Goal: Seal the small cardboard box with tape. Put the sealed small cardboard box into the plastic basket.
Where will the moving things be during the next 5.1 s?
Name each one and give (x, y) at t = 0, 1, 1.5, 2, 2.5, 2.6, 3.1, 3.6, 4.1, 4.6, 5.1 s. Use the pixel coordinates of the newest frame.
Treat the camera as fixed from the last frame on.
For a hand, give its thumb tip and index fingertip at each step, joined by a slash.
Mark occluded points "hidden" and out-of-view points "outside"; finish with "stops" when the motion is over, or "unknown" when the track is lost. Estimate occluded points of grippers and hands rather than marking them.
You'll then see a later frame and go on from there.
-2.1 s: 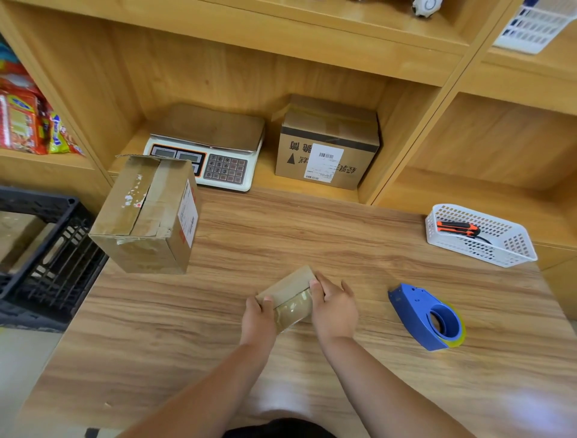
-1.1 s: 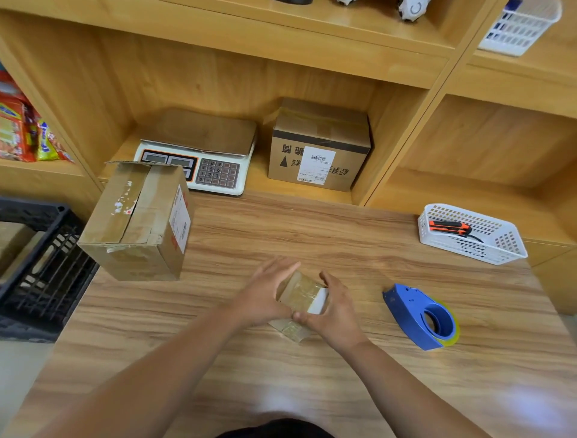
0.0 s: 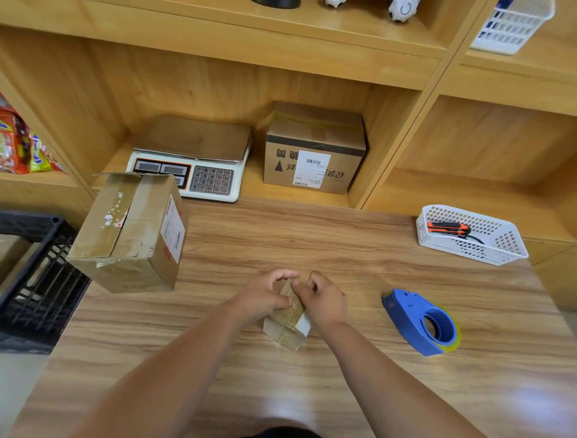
small taped cardboard box: (288, 318) (277, 311) (277, 311) (274, 326) (137, 406) (94, 430) outside outside outside outside outside
left hand: (293, 302)/(302, 273) (242, 319)/(245, 301) (255, 316)/(255, 336) (249, 340)/(253, 329) outside/(87, 428) outside outside outside outside outside outside
right hand: (295, 280)/(312, 295) (276, 328)/(273, 328) (300, 296)/(296, 298) (293, 311)/(290, 304) (178, 363)/(181, 373) (143, 381)/(149, 389) outside outside outside outside outside

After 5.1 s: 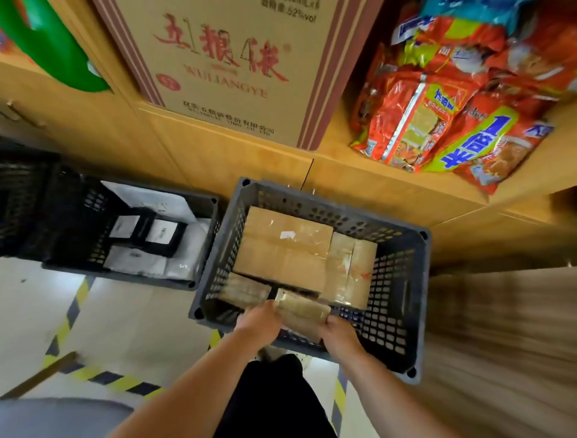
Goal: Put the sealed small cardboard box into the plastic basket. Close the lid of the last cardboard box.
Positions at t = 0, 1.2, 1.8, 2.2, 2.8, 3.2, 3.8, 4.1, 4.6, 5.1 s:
small taped cardboard box: (301, 314) (291, 302) stops
left hand: (272, 313)/(272, 306) (280, 291)/(283, 294) (356, 245)/(362, 251) (454, 292)/(458, 298) outside outside outside outside outside outside
right hand: (310, 322)/(312, 327) (317, 307)/(312, 307) (391, 267)/(378, 259) (522, 354)/(494, 330) outside outside outside outside outside outside

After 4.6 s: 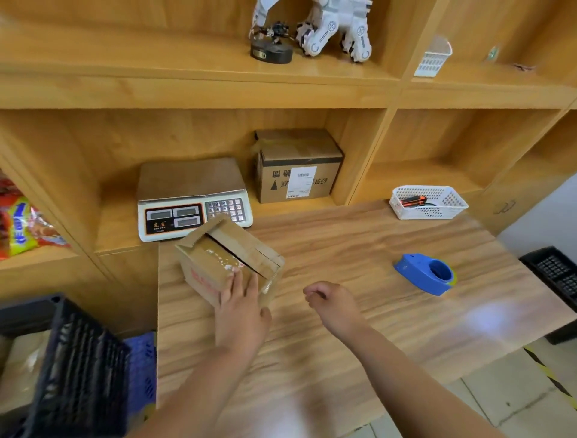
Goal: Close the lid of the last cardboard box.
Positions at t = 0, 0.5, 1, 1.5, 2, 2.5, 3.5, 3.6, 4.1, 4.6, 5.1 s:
cardboard box with red MAKEUP print: (229, 264) (260, 281) (289, 294) (306, 300) (304, 302) (302, 301) (313, 293) (315, 294) (319, 293) (322, 295) (319, 304)
left hand: (264, 302)/(252, 266) (335, 341)/(316, 306) (393, 333)/(365, 305) (334, 307)/(318, 286) (288, 283)/(274, 267) (256, 297)/(249, 288) (324, 292)/(300, 278) (325, 292)/(305, 294) (318, 305)/(297, 278) (340, 301)/(303, 284) (320, 288)/(299, 255)
right hand: (310, 294)/(300, 292) (332, 266)/(320, 259) (348, 276)/(338, 256) (340, 279)/(329, 250) (334, 278)/(321, 249) (327, 284)/(316, 255) (351, 239)/(339, 234) (353, 239)/(340, 234) (361, 237)/(342, 230) (371, 236)/(352, 226) (360, 282)/(350, 272)

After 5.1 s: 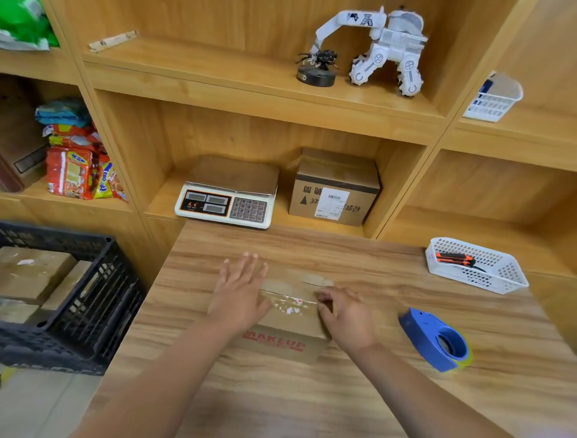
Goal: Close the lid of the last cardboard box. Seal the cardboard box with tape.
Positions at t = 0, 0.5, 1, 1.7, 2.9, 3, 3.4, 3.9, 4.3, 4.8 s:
cardboard box with red MAKEUP print: (281, 316) (284, 309) (295, 318) (305, 318) stops
blue tape dispenser: (435, 340) (435, 340) (444, 327) (395, 270) (376, 266) (381, 266) (407, 275) (385, 262) (400, 295) (420, 317)
left hand: (274, 295)/(266, 257) (302, 285)/(295, 257) (324, 290)/(307, 269) (329, 270)/(315, 244) (327, 241)/(334, 245) (328, 241)/(335, 245) (308, 228)/(315, 232) (341, 247)/(346, 254) (352, 239)/(353, 242) (334, 230)/(342, 228)
right hand: (321, 307)/(316, 293) (337, 309)/(329, 295) (429, 337)/(440, 328) (386, 291)/(393, 276) (384, 274)/(371, 260) (389, 271)/(378, 256) (409, 274)/(403, 266) (382, 254)/(400, 271) (400, 293)/(410, 294) (379, 264)/(372, 271)

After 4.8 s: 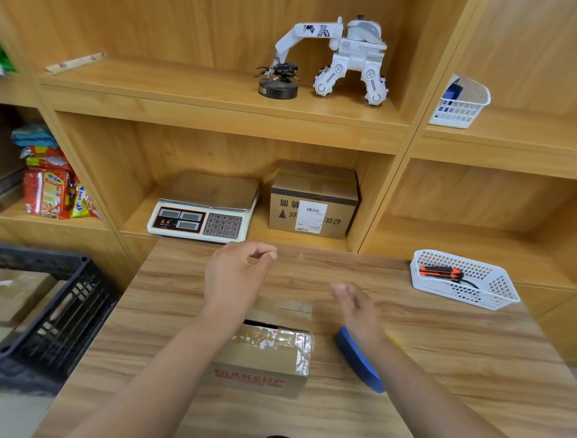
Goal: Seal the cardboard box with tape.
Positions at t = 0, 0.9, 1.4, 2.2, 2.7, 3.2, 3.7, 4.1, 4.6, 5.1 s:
left hand: (271, 250)/(280, 248) (260, 284)/(267, 289) (258, 294)/(261, 287) (258, 293)/(244, 272) (260, 292)/(247, 271) (276, 314)/(293, 299) (274, 312)/(276, 279) (274, 311)/(277, 279) (270, 313)/(276, 280) (278, 332)/(277, 282)
right hand: (337, 284)/(329, 292) (312, 307)/(307, 310) (304, 307)/(319, 294) (307, 306)/(318, 300) (305, 308)/(313, 298) (304, 311)/(315, 303) (301, 307)/(303, 308) (296, 294)/(297, 310) (291, 305)/(293, 309) (283, 340)/(305, 301)

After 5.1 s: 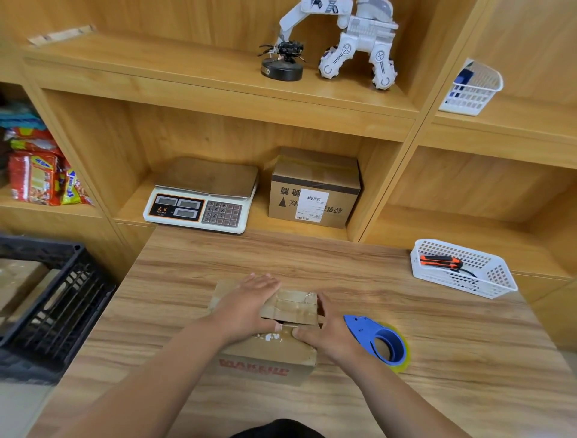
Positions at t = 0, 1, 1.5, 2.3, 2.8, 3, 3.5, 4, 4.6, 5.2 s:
cardboard box with red MAKEUP print: (261, 332) (263, 333) (263, 332) (265, 336) (264, 339) (262, 338) (265, 340) (266, 339) (263, 340) (263, 347)
blue tape dispenser: (377, 341) (377, 341) (377, 341) (377, 341) (377, 341) (377, 341) (377, 341) (375, 340) (354, 292) (318, 307)
left hand: (285, 322)/(283, 272) (252, 324)/(270, 311) (248, 322)/(269, 310) (225, 337)/(252, 315) (247, 287)/(239, 266) (237, 291)/(226, 267) (219, 292)/(229, 283) (221, 292)/(230, 282) (215, 292)/(228, 281) (251, 291)/(259, 271)
right hand: (290, 330)/(311, 291) (294, 315)/(287, 305) (305, 293)/(300, 298) (316, 329)/(311, 313) (329, 297)/(319, 290) (309, 291)/(306, 307) (336, 310)/(329, 311) (372, 355)/(376, 346) (376, 285)/(380, 295) (340, 283)/(345, 295)

